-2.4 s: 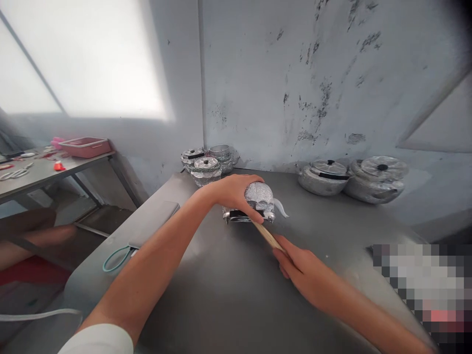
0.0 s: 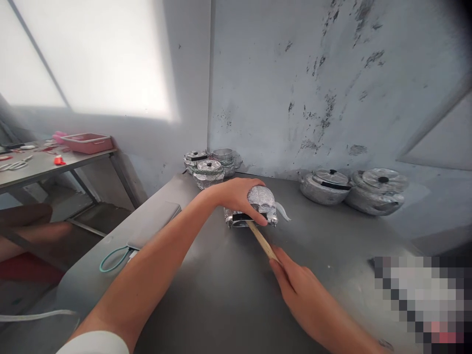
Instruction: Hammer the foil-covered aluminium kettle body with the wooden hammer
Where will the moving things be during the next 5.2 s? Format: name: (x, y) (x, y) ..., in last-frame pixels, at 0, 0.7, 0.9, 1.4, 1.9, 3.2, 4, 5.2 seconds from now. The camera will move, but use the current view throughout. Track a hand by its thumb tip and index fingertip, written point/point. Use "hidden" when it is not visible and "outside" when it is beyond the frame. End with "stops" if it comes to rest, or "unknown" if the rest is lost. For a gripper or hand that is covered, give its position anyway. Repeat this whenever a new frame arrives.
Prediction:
foil-covered aluminium kettle: (252, 206) (245, 200) (236, 191) (249, 199) hidden (242, 204) (246, 204) (248, 206)
wooden-handled hammer: (271, 254) (276, 249) (282, 240) (323, 226) (318, 229) (337, 237) (287, 252) (269, 258)
left hand: (264, 223)/(267, 186) (259, 202)/(254, 178) (244, 173)/(235, 168) (237, 167)/(238, 180) unknown
right hand: (273, 258)/(265, 257) (277, 254)/(269, 252) (282, 251)/(289, 263) (310, 238)/(315, 247) (306, 239)/(313, 251) (313, 240)/(323, 260) (280, 251)/(292, 268) (261, 251)/(251, 235)

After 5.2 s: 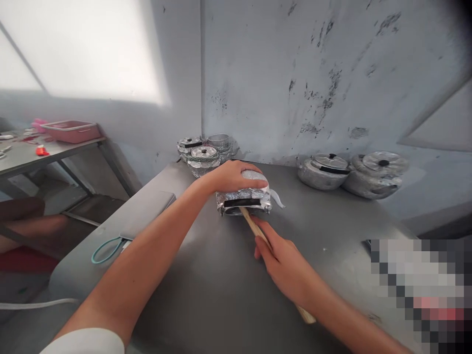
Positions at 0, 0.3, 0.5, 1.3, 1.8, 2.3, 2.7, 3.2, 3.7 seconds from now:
left hand: (267, 185)/(263, 177) (269, 186)/(264, 179) (269, 186)/(264, 179) (269, 185)/(264, 178) (268, 185)/(264, 177) (268, 184)/(264, 178) (267, 183)/(264, 179) (267, 183)/(264, 178) (256, 176)/(256, 168)

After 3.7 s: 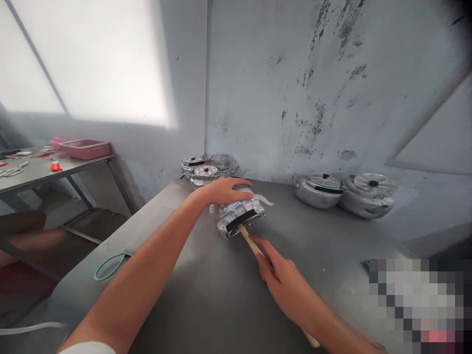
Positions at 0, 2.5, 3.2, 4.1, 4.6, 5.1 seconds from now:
foil-covered aluminium kettle: (236, 211) (203, 228) (197, 254) (192, 262) (199, 250) (209, 234)
wooden-handled hammer: (264, 262) (259, 243) (270, 248) (273, 254) (277, 248) (276, 241)
left hand: (254, 195)/(253, 187) (221, 210)/(222, 216) (216, 218)/(223, 223) (202, 230)/(216, 225) (218, 219)/(227, 223) (228, 211)/(230, 218)
right hand: (260, 255)/(250, 242) (248, 244)/(263, 249) (255, 248)/(274, 253) (253, 253)/(278, 258) (259, 247)/(280, 252) (263, 242)/(281, 249)

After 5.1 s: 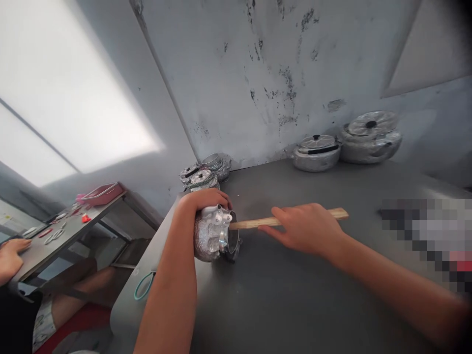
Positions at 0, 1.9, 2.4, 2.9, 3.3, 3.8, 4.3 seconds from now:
wooden-handled hammer: (277, 220) (274, 222) (276, 229) stops
right hand: (264, 225)/(285, 226) (271, 226)/(287, 223) (268, 232)/(289, 235) (267, 231)/(287, 234) (267, 230)/(287, 234) (269, 231)/(290, 235) (266, 232)/(286, 236)

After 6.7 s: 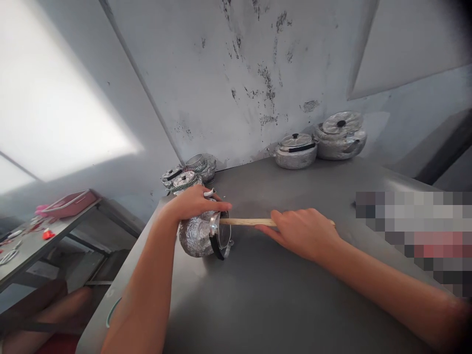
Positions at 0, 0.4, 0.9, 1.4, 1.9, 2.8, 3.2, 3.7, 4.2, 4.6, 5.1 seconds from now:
foil-covered aluminium kettle: (202, 231) (204, 233) (204, 234) (204, 234) (204, 235) (205, 234) (206, 236) (204, 237) (194, 263) (198, 263) (214, 259)
wooden-handled hammer: (270, 222) (270, 224) (267, 229) (266, 224) (259, 230) (263, 224) (268, 224) (273, 221) (275, 196) (271, 199) (274, 196)
left hand: (229, 206)/(219, 206) (231, 202)/(217, 209) (230, 204)/(215, 210) (230, 204)/(217, 209) (230, 205)/(216, 211) (232, 205)/(217, 210) (231, 206)/(218, 210) (227, 206)/(218, 208) (200, 271)/(192, 243) (201, 293)/(191, 246) (206, 291)/(203, 236)
right hand: (261, 225)/(282, 230) (258, 227)/(279, 231) (254, 232)/(277, 235) (256, 227)/(278, 230) (252, 231)/(273, 231) (254, 228)/(276, 230) (257, 227)/(282, 231) (265, 224)/(290, 224) (274, 201)/(301, 214) stops

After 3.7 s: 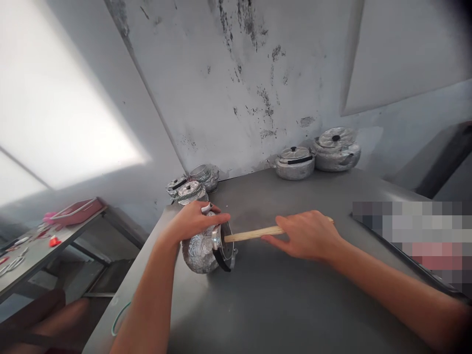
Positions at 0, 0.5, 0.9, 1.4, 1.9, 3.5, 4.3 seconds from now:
foil-covered aluminium kettle: (207, 245) (198, 269) (203, 268) (218, 263) (216, 235) (217, 228) (218, 223)
wooden-handled hammer: (273, 231) (274, 207) (271, 209) (273, 206) (279, 201) (284, 195) (286, 223)
left hand: (229, 216)/(220, 218) (204, 277)/(196, 250) (205, 296)/(197, 252) (211, 291)/(208, 242) (237, 214)/(238, 204) (220, 181)/(218, 197) (235, 193)/(220, 202)
right hand: (265, 234)/(289, 234) (273, 212)/(299, 224) (271, 213)/(298, 226) (273, 210)/(300, 225) (278, 203)/(305, 219) (286, 197)/(306, 219) (281, 223)/(310, 234)

